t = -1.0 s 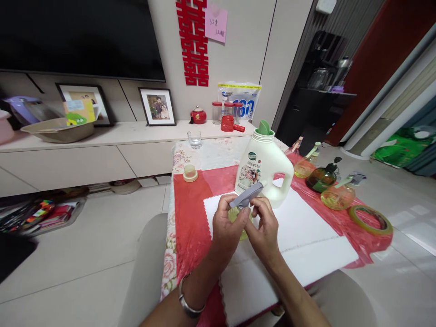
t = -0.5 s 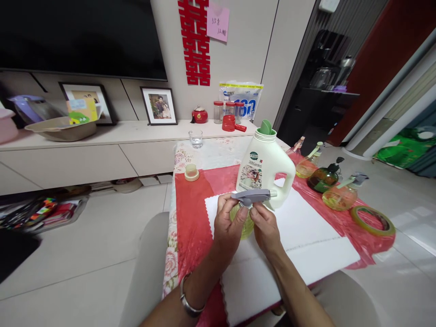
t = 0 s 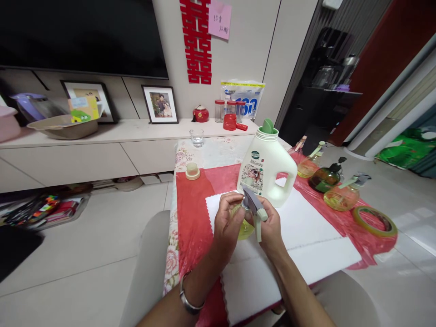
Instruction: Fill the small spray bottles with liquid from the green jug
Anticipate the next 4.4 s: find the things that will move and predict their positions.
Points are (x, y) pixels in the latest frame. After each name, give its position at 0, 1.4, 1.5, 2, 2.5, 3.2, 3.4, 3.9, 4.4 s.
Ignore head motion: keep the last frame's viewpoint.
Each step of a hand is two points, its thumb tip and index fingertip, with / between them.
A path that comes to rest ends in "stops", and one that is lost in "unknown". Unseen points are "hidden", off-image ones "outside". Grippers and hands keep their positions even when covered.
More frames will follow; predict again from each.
right hand: (243, 214)/(248, 203) (245, 214)/(246, 199) (244, 215)/(246, 200) (248, 212)/(244, 200) (253, 210)/(244, 201) (249, 213)/(243, 201) (251, 210)/(243, 201) (246, 212)/(240, 204) (246, 213)/(242, 206)

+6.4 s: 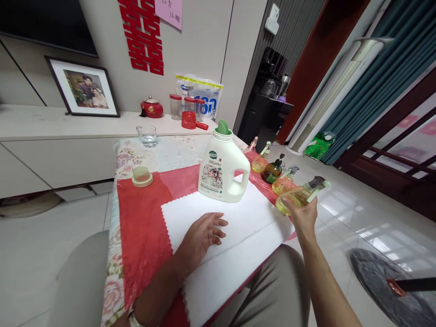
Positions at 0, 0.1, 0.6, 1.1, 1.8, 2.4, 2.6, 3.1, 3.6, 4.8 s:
grey trigger spray head with tube: (317, 184) (316, 184) (303, 182) stops
left hand: (216, 214)/(222, 216) (216, 214)/(221, 216) (215, 215)/(219, 215) (213, 212)/(215, 212) (194, 207)/(192, 200) (184, 219)/(181, 191) (181, 224)/(186, 195) (177, 224)/(184, 195) (179, 224)/(185, 197) (194, 230)/(202, 220)

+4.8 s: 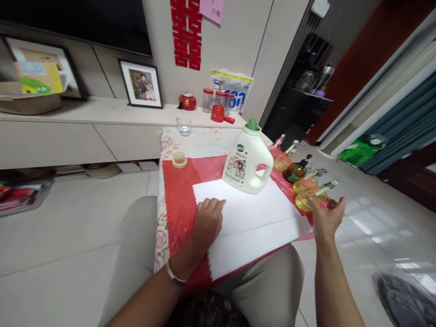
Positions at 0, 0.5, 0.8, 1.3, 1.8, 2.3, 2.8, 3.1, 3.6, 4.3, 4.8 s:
yellow ribbed spray bottle: (307, 201) (304, 198) (302, 196) (221, 213) (215, 215) (215, 214) (221, 215) (215, 216) (218, 219) (222, 217) (219, 218)
grey trigger spray head with tube: (328, 186) (328, 185) (329, 183) (227, 193) (222, 202) (223, 199) (229, 197) (227, 197) (229, 203) (214, 191) (205, 183)
pale green detergent jug: (247, 161) (247, 161) (247, 161) (247, 161) (254, 163) (254, 178) (248, 172) stops
left hand: (216, 210)/(224, 203) (222, 213)/(227, 213) (224, 214)/(231, 209) (233, 228)/(219, 198) (230, 227)/(215, 202) (230, 226)/(215, 201) (239, 225)/(226, 203) (223, 229)/(231, 201) (232, 212)/(241, 208) (237, 226)/(236, 211) (234, 221)/(236, 211)

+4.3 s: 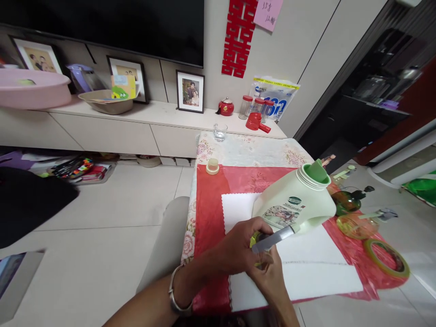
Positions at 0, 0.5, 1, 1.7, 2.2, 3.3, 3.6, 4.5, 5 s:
yellow ribbed spray bottle: (259, 249) (257, 253) (254, 240) (374, 234) (357, 184) (355, 171) (356, 171) (368, 158) (387, 146)
grey trigger spray head with tube: (272, 240) (280, 247) (274, 227) (215, 170) (226, 173) stops
left hand: (274, 264)/(273, 243) (276, 263)/(278, 249) (286, 245)/(267, 222) (217, 172)/(217, 169) (230, 178)/(228, 174) stops
right hand: (245, 256)/(253, 234) (246, 263)/(255, 238) (245, 250)/(260, 224) (343, 234)/(381, 207) (345, 192)/(357, 161) (368, 180)/(360, 149) (376, 179)/(361, 149) (392, 165)/(358, 144) (379, 158)/(342, 145)

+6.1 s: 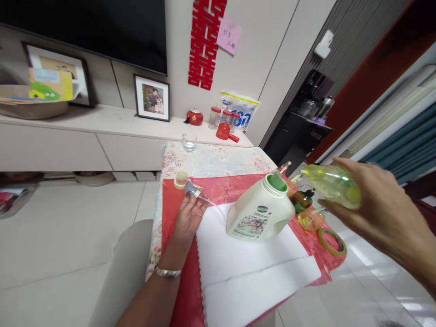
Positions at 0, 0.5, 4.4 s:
yellow ribbed spray bottle: (332, 184) (241, 267) (226, 260)
grey trigger spray head with tube: (192, 189) (174, 198) (204, 213)
left hand: (197, 194)/(194, 191) (176, 199)/(180, 196) (206, 217)/(216, 224)
right hand: (326, 194)/(332, 163) (237, 280)/(246, 244) unknown

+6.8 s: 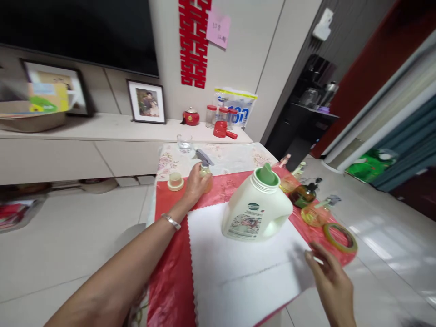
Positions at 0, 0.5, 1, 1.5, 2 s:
round yellow spray bottle with grey trigger: (316, 214) (308, 230) (295, 254) (274, 296) (233, 322)
left hand: (210, 174)/(206, 164) (209, 187)/(198, 169) (195, 209)/(191, 192) (251, 261)/(263, 245) (259, 302)/(247, 257)

